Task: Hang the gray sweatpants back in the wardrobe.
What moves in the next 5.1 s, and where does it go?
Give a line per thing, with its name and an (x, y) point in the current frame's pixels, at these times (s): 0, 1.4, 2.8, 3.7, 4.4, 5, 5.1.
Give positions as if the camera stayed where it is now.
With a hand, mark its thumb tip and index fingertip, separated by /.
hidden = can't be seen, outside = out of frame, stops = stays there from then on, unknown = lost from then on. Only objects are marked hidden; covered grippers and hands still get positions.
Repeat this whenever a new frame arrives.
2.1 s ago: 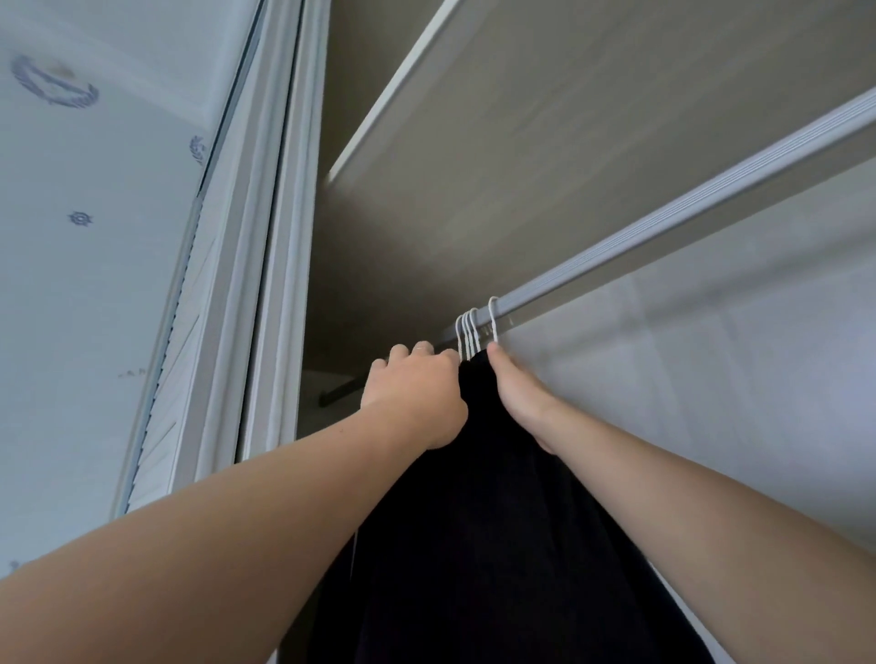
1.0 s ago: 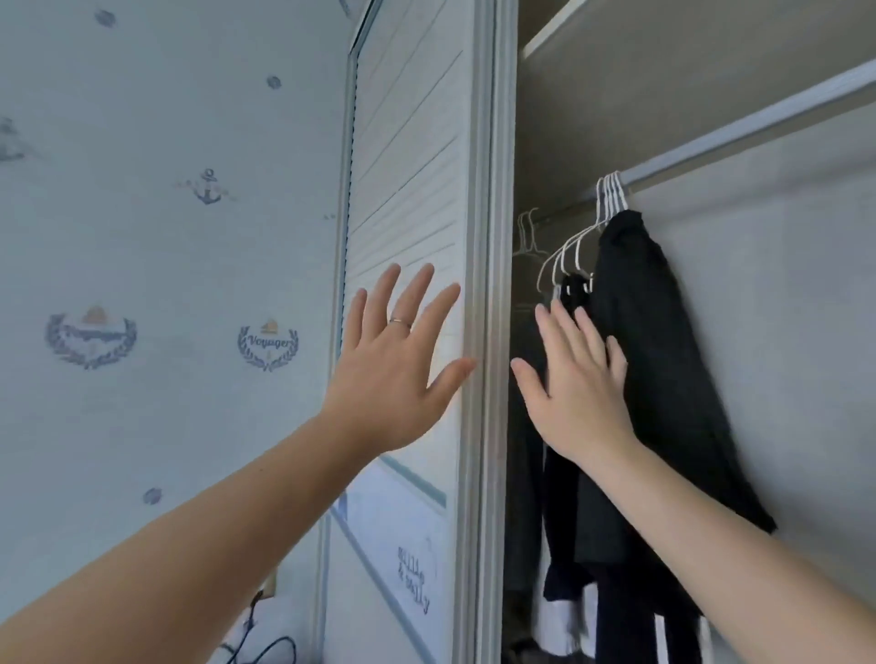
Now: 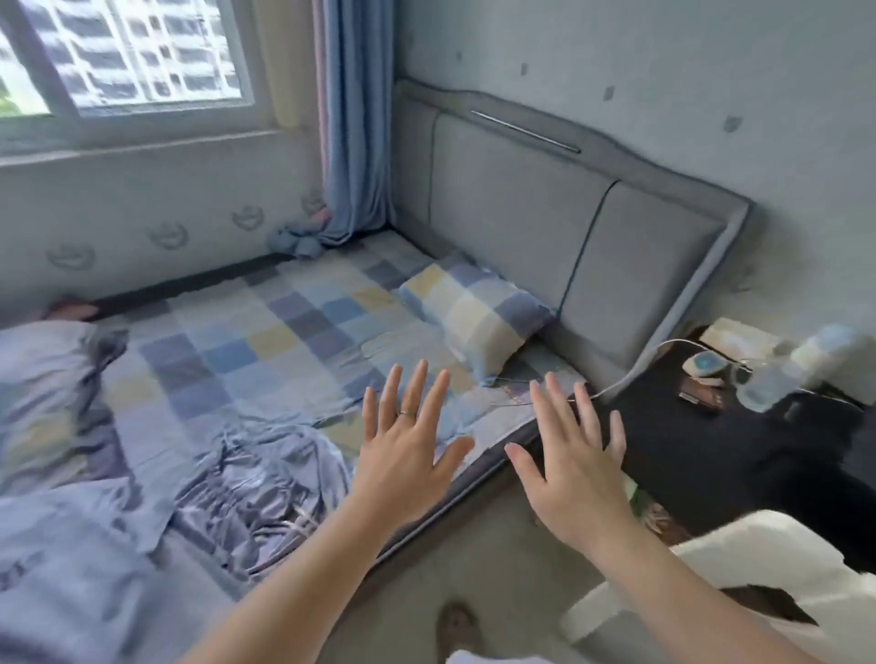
gray sweatpants on hanger: (260, 496) (260, 496) (258, 472) (343, 473) outside hidden hidden
left hand: (471, 432)/(445, 367) (213, 470)/(199, 466) (206, 441)/(203, 436) (301, 408)/(303, 393) outside unknown
right hand: (512, 443)/(533, 383) (254, 444)/(262, 425) (269, 413)/(277, 419) (380, 439)/(382, 444) outside unknown

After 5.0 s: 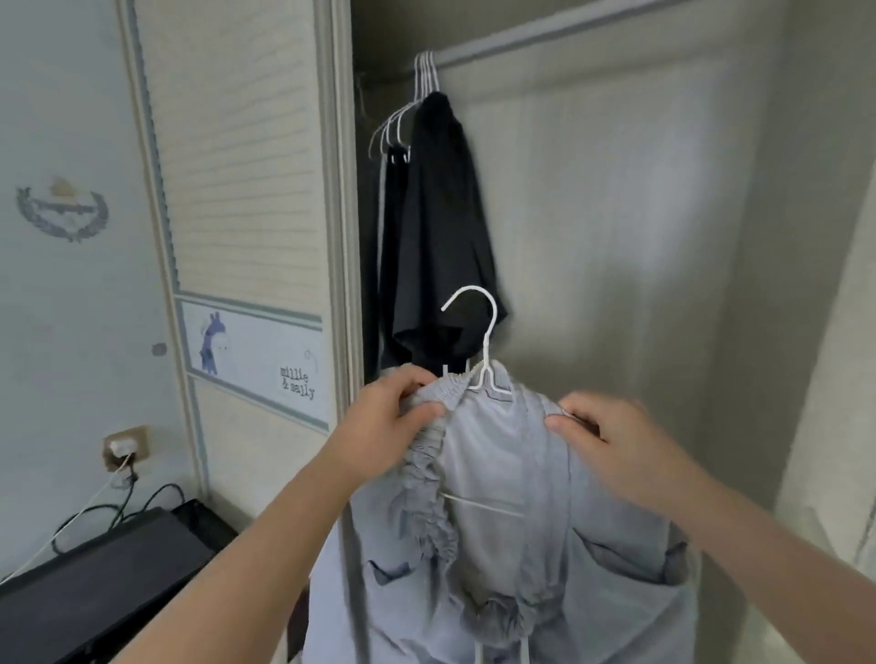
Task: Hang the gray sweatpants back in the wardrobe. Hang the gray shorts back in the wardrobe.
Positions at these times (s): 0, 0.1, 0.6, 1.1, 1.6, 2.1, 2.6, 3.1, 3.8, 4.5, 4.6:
gray sweatpants on hanger: (504, 548) (525, 496) (593, 333) (535, 249) (499, 233) (488, 197) (464, 190) (450, 203) (460, 224) hidden hidden
left hand: (440, 406)/(442, 393) (469, 361)/(471, 349) (528, 228)/(534, 216) (528, 146)/(524, 166) (482, 128)/(475, 145) (461, 94)/(457, 109) (437, 100)/(440, 103) (423, 114)/(421, 105) (409, 138)/(396, 100) (27, 501)/outside outside
right hand: (547, 417)/(579, 442) (567, 374)/(602, 397) (621, 200)/(638, 207) (539, 141)/(541, 143) (495, 117)/(498, 126) (513, 61)/(498, 87) (486, 67)/(467, 88) (454, 77)/(435, 100) (419, 131)/(426, 107) (140, 467)/(139, 399) (36, 603)/(38, 510)

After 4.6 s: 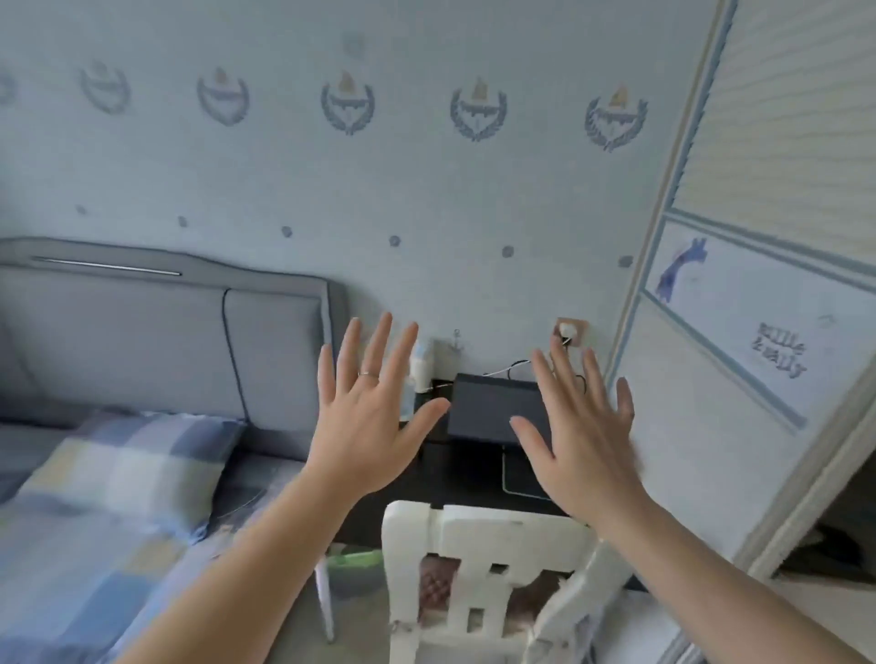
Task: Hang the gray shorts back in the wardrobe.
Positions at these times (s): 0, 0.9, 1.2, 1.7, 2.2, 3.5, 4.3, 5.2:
light gray shorts on hanger: hidden outside outside outside outside outside outside (395, 597)
left hand: (443, 393)/(412, 320) outside outside outside outside outside outside (299, 268)/(328, 217)
right hand: (517, 415)/(536, 353) outside outside outside outside outside outside (443, 335)/(505, 392)

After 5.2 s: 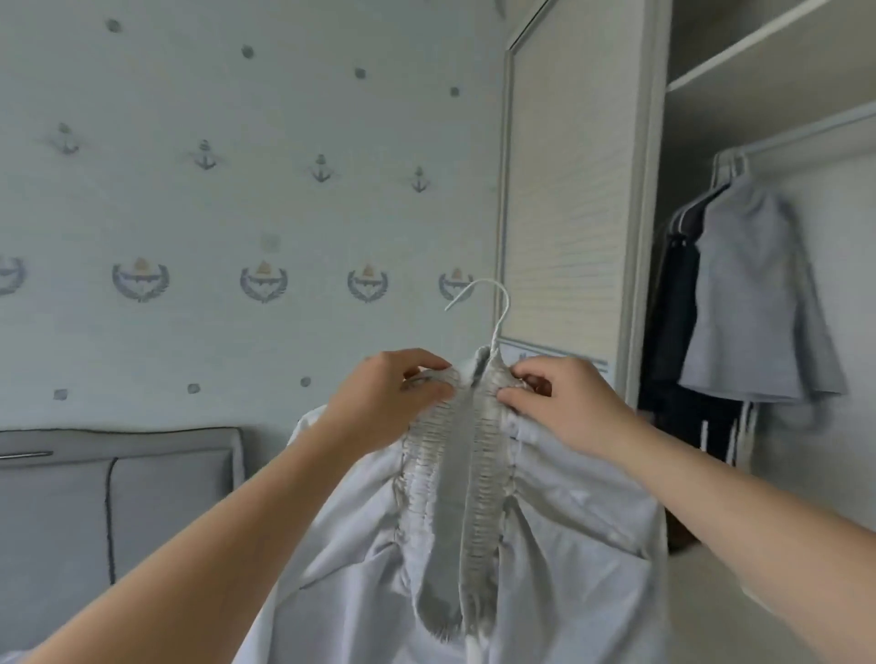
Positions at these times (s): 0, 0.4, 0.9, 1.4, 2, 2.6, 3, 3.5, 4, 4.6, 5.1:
light gray shorts on hanger: (472, 541) (722, 516) outside (874, 386) (788, 315) (778, 268) (757, 267) (742, 269) (742, 274) (773, 281) hidden
left hand: (449, 384)/(449, 368) (694, 366)/(684, 369) outside/(860, 316) (852, 276)/(821, 300) (753, 230)/(749, 240) (755, 181)/(761, 171) (736, 187)/(740, 184) (728, 196)/(732, 193) (724, 210)/(726, 196) (671, 282)/(658, 249) (488, 466)/(462, 424)
right hand: (499, 395)/(518, 407) (758, 378)/(783, 391) outside (856, 249)/(865, 252) (844, 209)/(838, 214) (812, 175)/(817, 143) (774, 169)/(784, 144) (758, 176)/(759, 163) (764, 189)/(766, 169) (699, 279)/(704, 252) (515, 454)/(511, 417)

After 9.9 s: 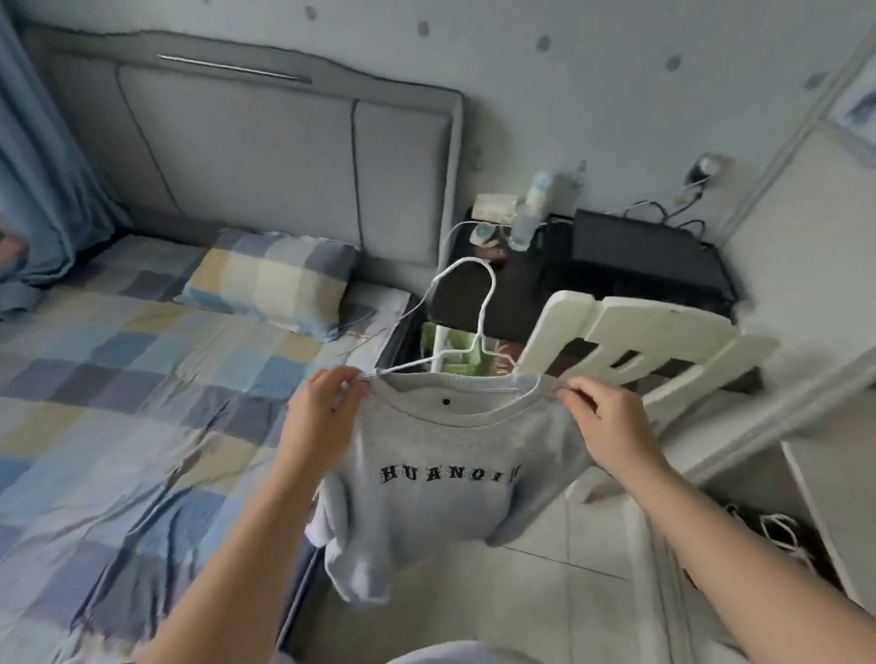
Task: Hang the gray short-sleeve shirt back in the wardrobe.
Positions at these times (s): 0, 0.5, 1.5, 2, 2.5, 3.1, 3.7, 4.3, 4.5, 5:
gray HUANQIU short-sleeve shirt on hanger: (445, 493) (724, 479) outside hidden hidden hidden hidden hidden hidden hidden
left hand: (361, 383)/(364, 380) (750, 290)/(752, 293) unknown
right hand: (558, 393)/(557, 393) outside unknown

